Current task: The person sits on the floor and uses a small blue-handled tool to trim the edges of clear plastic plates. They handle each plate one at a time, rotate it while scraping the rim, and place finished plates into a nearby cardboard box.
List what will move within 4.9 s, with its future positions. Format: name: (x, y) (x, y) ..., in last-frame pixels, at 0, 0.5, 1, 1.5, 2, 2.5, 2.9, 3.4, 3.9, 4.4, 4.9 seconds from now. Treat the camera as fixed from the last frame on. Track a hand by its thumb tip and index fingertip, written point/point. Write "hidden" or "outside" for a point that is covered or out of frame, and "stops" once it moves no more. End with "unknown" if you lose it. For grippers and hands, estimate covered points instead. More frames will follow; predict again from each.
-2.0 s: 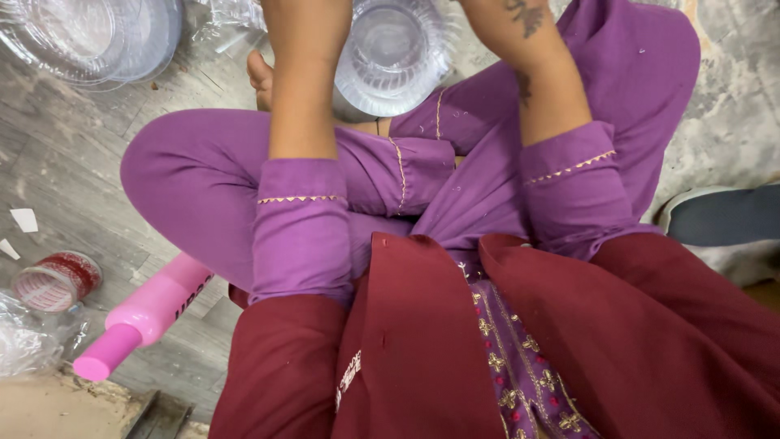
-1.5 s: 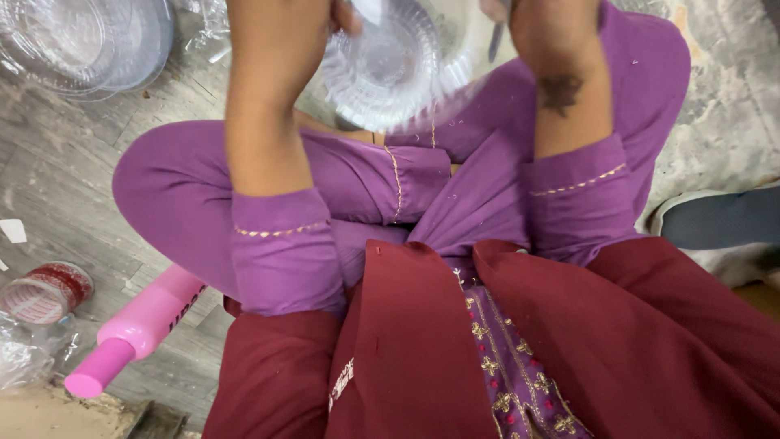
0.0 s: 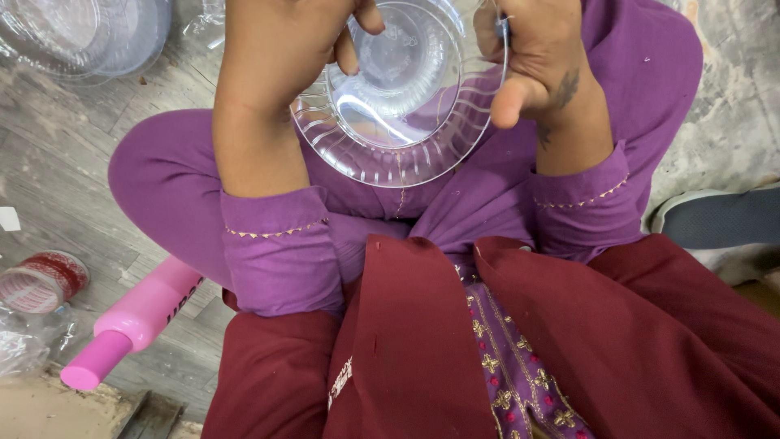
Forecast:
small blue-handled knife: (501, 27) (504, 20) (505, 15) (497, 12) (497, 11) outside outside (473, 22) (500, 17) outside (471, 81)
clear plastic plate: (397, 76) (396, 61) (398, 56) (388, 43) (390, 29) outside outside outside outside hidden hidden
clear plastic plate: hidden hidden hidden hidden hidden hidden hidden hidden (388, 53) (389, 68) (404, 153)
right hand: (509, 124)/(505, 48) (514, 69)/(494, 39) (504, 79)/(497, 42) (485, 92)/(496, 28) (495, 54)/(494, 29) (446, 26)/outside (457, 20)/outside outside outside (419, 16)/outside (483, 80)/(451, 76)

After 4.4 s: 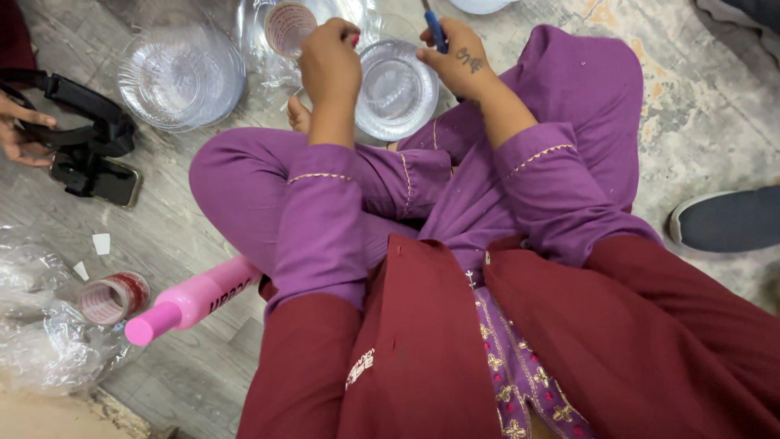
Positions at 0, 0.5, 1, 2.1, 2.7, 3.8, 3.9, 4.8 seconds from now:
small blue-handled knife: (434, 27) (448, 66) (463, 80) hidden (449, 96) (456, 98) (456, 93) (453, 101)
clear plastic plate: (394, 88) (405, 132) (400, 122) (405, 152) (402, 152) (398, 147) (400, 149) (393, 149)
left hand: (347, 36)/(352, 34) (378, 91)/(380, 71) (381, 80)/(383, 50) (396, 98)/(405, 71) (392, 99)/(401, 74) (385, 95)/(391, 71) (388, 97)/(394, 73) (378, 95)/(387, 74)
right hand: (413, 48)/(422, 30) (456, 59)/(434, 68) (468, 55)/(457, 90) (458, 80)/(447, 108) (474, 172)/(439, 112) (463, 161)/(439, 107) (465, 165)/(440, 101) (454, 149)/(427, 105)

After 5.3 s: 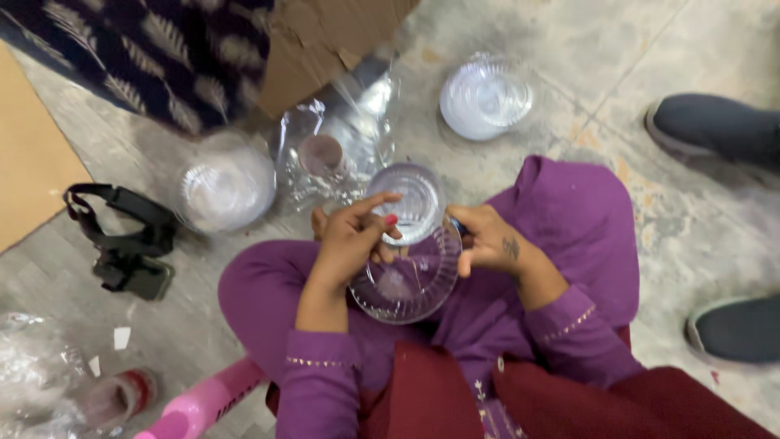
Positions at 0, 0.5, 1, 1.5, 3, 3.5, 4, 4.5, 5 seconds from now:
small blue-handled knife: (457, 224) (458, 225) (456, 221) (451, 212) (469, 208) (454, 245) (453, 248) (449, 246) (449, 241)
clear plastic plate: (405, 267) (402, 259) (398, 244) (393, 228) (409, 262) (411, 291) (407, 293) (399, 287) (396, 278)
left hand: (391, 220)/(398, 198) (387, 214)/(389, 193) (378, 208)/(379, 186) (364, 198)/(361, 177) (384, 202)/(386, 198) (411, 229)/(411, 225) (409, 234)/(410, 229) (397, 228)/(397, 224) (391, 221)/(390, 222)
right hand: (459, 274)/(444, 224) (457, 255)/(452, 225) (454, 237)/(453, 220) (438, 268)/(452, 213) (476, 178)/(457, 191) (488, 313)/(462, 255) (483, 322)/(464, 258) (463, 312)/(459, 260) (453, 282)/(455, 252)

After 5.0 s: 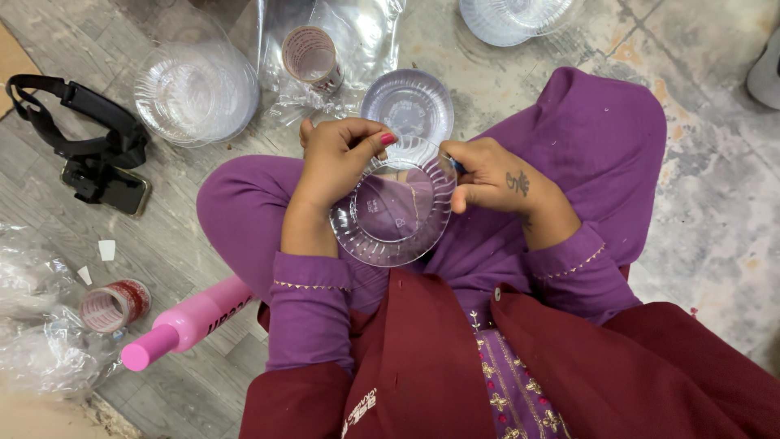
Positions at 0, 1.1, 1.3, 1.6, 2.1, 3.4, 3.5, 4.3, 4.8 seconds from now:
small blue-handled knife: (453, 163) (456, 159) (459, 158) (456, 155) (483, 121) (485, 37) (464, 53) (513, 30) (493, 52)
clear plastic plate: (392, 201) (393, 188) (394, 187) (394, 183) (402, 150) outside stops
clear plastic plate: hidden hidden hidden hidden hidden (406, 118) (404, 102) outside outside
left hand: (389, 137)/(388, 139) (376, 125)/(376, 125) (376, 123)/(377, 123) (368, 121)/(370, 119) (353, 96)/(357, 79) (359, 50)/(366, 41) (366, 40)/(372, 27) (382, 27)/outside (353, 6)/outside
right hand: (454, 209)/(458, 176) (451, 234)/(447, 162) (450, 227)/(450, 157) (449, 214)/(458, 162) (457, 128)/(453, 122) (465, 40)/(473, 17) (433, 73)/(434, 44) outside (456, 35)/(459, 36)

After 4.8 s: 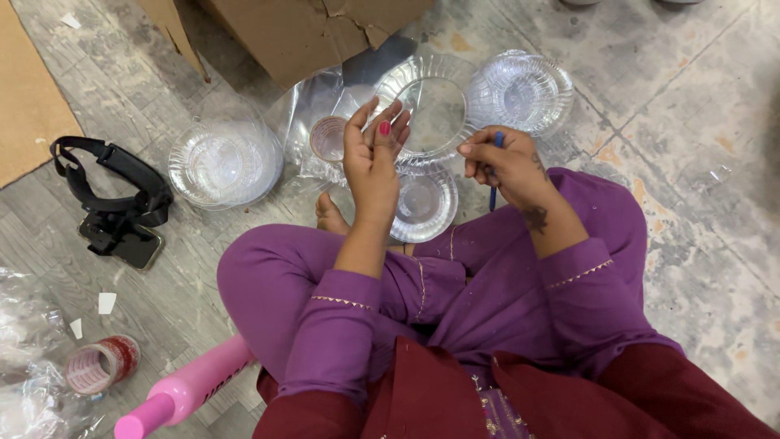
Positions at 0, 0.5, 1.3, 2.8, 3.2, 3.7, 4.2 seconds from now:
small blue-handled knife: (496, 161) (522, 145) (499, 177) (486, 192) (486, 190) (480, 190) (473, 188)
clear plastic plate: (427, 112) (456, 147) (434, 224) (422, 222) (421, 216) (415, 209) (412, 206)
left hand: (382, 122)/(374, 99) (418, 138)/(418, 124) (429, 179)/(435, 146) (417, 173)/(421, 147) (413, 169)/(414, 143) (405, 166)/(405, 141) (398, 162)/(396, 137)
right hand: (465, 145)/(467, 146) (500, 114)/(498, 106) (530, 252)/(488, 189) (492, 249)/(499, 207) (489, 233)/(494, 205) (481, 214)/(486, 206) (473, 196)/(478, 203)

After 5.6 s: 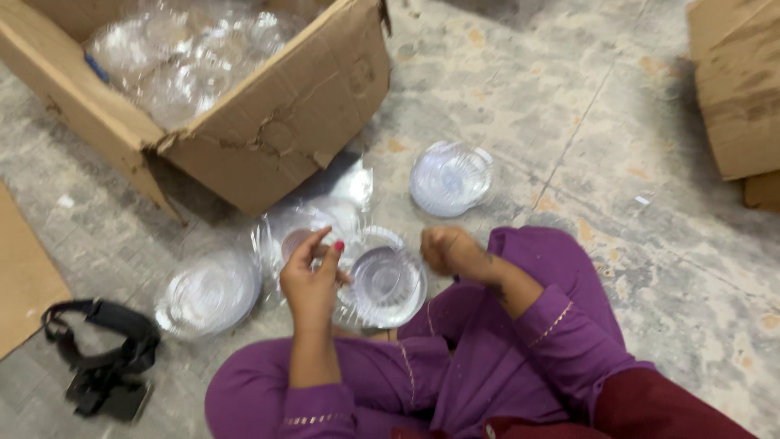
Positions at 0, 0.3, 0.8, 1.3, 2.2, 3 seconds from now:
small blue-handled knife: hidden (451, 229) (437, 252) (437, 258) (435, 256) (421, 266)
clear plastic plate: (369, 276) (374, 269) (384, 281) (380, 279) (376, 269) (366, 252)
left hand: (341, 246)/(331, 228) (346, 242)/(329, 223) (359, 247)/(346, 224) (360, 250)/(348, 228) (355, 246)/(341, 226) (339, 236)/(321, 220)
right hand: (434, 234)/(438, 258) (456, 214)/(442, 233) (446, 319)/(442, 262) (441, 319)/(443, 270) (431, 297)/(440, 265) (414, 283)/(421, 268)

